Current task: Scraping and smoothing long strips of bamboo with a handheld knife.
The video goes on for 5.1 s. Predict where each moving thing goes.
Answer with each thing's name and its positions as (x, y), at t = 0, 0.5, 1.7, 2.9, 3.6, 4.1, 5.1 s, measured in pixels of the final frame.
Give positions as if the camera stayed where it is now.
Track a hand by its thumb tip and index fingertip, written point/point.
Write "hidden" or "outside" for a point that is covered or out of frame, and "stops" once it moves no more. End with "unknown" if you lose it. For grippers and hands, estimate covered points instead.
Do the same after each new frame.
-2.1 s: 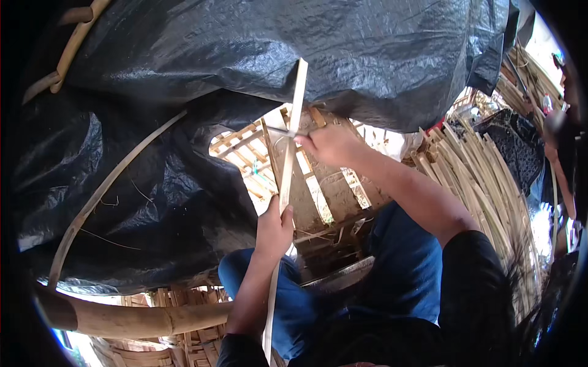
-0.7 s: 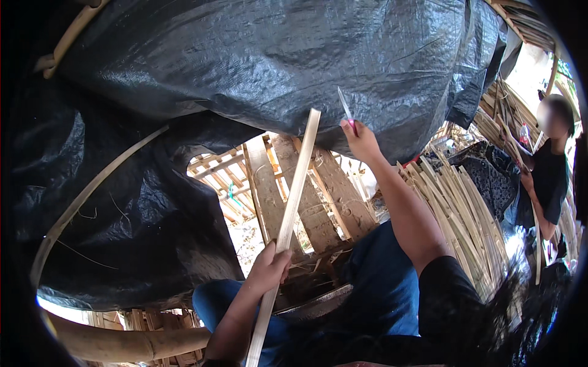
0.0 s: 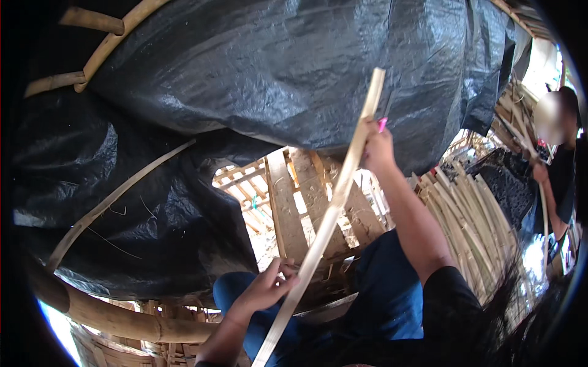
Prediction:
long pale bamboo strip: (328, 225) (343, 250) (315, 184) (285, 148) (282, 147) (286, 141) (292, 144)
knife with pink handle: (384, 117) (430, 105) (392, 96) (291, 161) (284, 165) (291, 156) (300, 158)
left hand: (297, 280)/(293, 266) outside/(252, 365) (262, 288)/(252, 288) (269, 189)/(262, 190) (267, 187)/(260, 186) (270, 186)/(262, 183) (268, 195)/(258, 196)
right hand: (368, 122)/(362, 122) (414, 100)/(406, 99) (389, 100)/(373, 116) (294, 173)/(308, 175) (286, 174)/(299, 171) (291, 164)/(307, 162) (302, 163)/(320, 163)

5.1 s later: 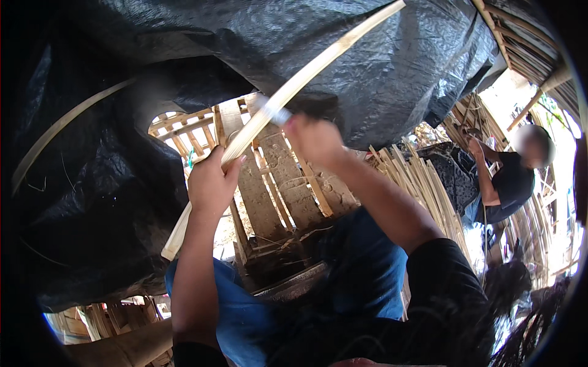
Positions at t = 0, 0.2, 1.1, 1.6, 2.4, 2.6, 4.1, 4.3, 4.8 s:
long pale bamboo strip: (280, 98) (275, 104) (254, 111) (242, 131) (270, 111) (340, 26) (259, 123) (253, 119) (257, 116)
knife with pink handle: (283, 117) (295, 110) (342, 56) (355, 53) (326, 100) (406, 88) (328, 80) (324, 89) (259, 135)
left hand: (241, 158)/(225, 158) (242, 159)/(226, 159) (224, 166)/(209, 167) (206, 173)/(193, 172) (215, 154)/(181, 129) (202, 167)/(175, 151) (245, 166)/(231, 162) (241, 157)/(229, 156) (243, 156)/(233, 161)
right hand: (289, 123)/(303, 125) (305, 109)/(319, 119) (329, 78)/(337, 90) (342, 58)/(352, 66) (318, 107)/(321, 101) (401, 78)/(404, 73) (321, 77)/(305, 95) (326, 90)/(310, 109) (266, 146)/(277, 139)

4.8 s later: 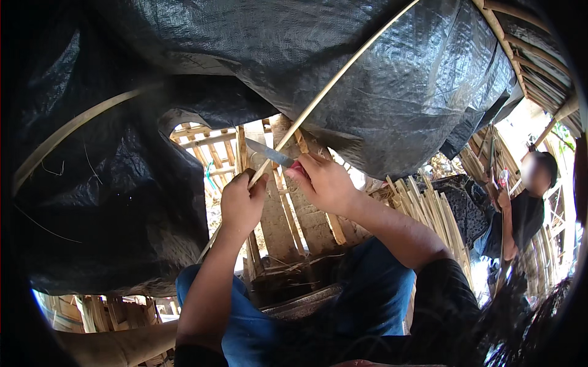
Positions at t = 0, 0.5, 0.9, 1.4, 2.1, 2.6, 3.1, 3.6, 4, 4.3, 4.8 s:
long pale bamboo strip: (284, 140) (284, 140) (277, 144) (285, 136) (284, 137) (281, 138) (281, 146) (274, 133) (268, 132) (266, 126) (257, 129)
knife with pink handle: (285, 161) (277, 163) (297, 125) (382, 108) (291, 154) (299, 125) (295, 137) (295, 120) (297, 110) (298, 96) (311, 70)
left hand: (266, 178)/(255, 181) (262, 177)/(251, 182) (258, 179)/(249, 186) (262, 180)/(251, 190) (265, 182)/(257, 183) (262, 183)/(257, 179) (265, 184)/(260, 179) (260, 172)/(257, 169) (256, 168)/(252, 166) (255, 163)/(251, 161) (250, 162)/(247, 162)
right hand: (291, 172)/(302, 166) (286, 169)/(300, 164) (296, 150)/(311, 149) (372, 115)/(362, 128) (296, 169)/(308, 162) (300, 151)/(312, 147) (308, 138)/(321, 140) (300, 135)/(316, 132) (300, 122)/(317, 120) (302, 108)/(320, 106) (322, 71)/(340, 76)

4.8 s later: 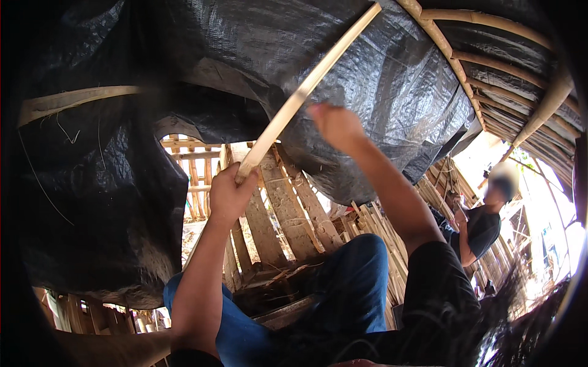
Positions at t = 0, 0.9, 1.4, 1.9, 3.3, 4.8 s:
long pale bamboo strip: (263, 145) (258, 155) (251, 153) (253, 145) (265, 136) (270, 146)
knife with pink handle: (311, 104) (320, 94) (295, 131) (342, 84) (264, 154) (293, 137)
left hand: (255, 172)/(249, 173) (245, 189)/(242, 188) (240, 189)/(238, 193) (243, 191)/(238, 198) (253, 182)/(250, 183) (264, 189)/(259, 180)
right hand: (320, 106)/(331, 112) (321, 107)/(330, 112) (303, 135)/(310, 138) (339, 97)/(343, 105) (275, 167)/(292, 155) (287, 150)/(288, 161)

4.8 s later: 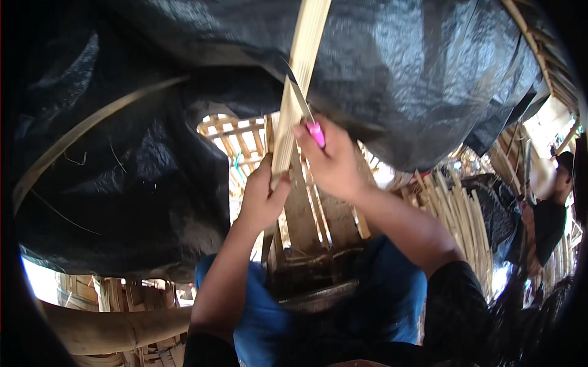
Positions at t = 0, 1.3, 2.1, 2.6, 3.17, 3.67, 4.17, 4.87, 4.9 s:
long pale bamboo strip: (288, 128) (289, 128) (296, 128) (293, 136) (299, 135) (295, 137) (294, 133) (283, 129) (282, 128)
knife with pink handle: (308, 116) (311, 113) (328, 102) (322, 103) (362, 33) (328, 69) outside outside (325, 7)
left hand: (290, 176)/(285, 165) (296, 165)/(295, 174) (299, 176)/(300, 175) (303, 174)/(299, 187) (308, 177)/(302, 179) (302, 178)/(298, 177) (301, 178)/(298, 179) (291, 177)/(292, 177) (289, 176)/(291, 176)
right hand: (301, 132)/(307, 144) (310, 136)/(332, 126) (319, 135)/(339, 128) (333, 105)/(358, 95) (361, 52)/(385, 57) (327, 95)/(362, 88) outside (338, 6)/(362, 8) outside/(362, 1)

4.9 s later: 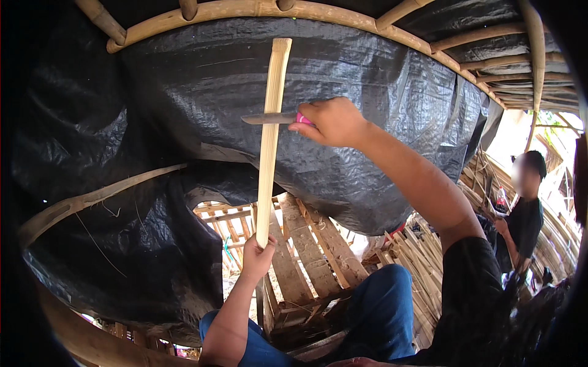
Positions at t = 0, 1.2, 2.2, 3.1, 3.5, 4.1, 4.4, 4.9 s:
long pale bamboo strip: (265, 204) (260, 204) (268, 209) (251, 201) (270, 204) (297, 214) (319, 216) (323, 210)
knife with pink handle: (288, 118) (278, 112) (297, 95) (323, 182) (314, 181) (313, 188) (368, 162) (405, 161)
left hand: (273, 240)/(274, 240) (270, 241)/(270, 241) (274, 243)/(270, 241) (260, 239)/(250, 231) (275, 242)/(267, 232) (294, 247)/(287, 236) (291, 262)/(280, 241) (278, 250)/(271, 249)
right hand: (295, 112)/(311, 109) (289, 96)/(307, 95) (299, 98)/(318, 105) (329, 182)/(325, 187) (314, 194)/(315, 193) (312, 195)/(313, 200) (354, 167)/(348, 174) (400, 158)/(390, 162)

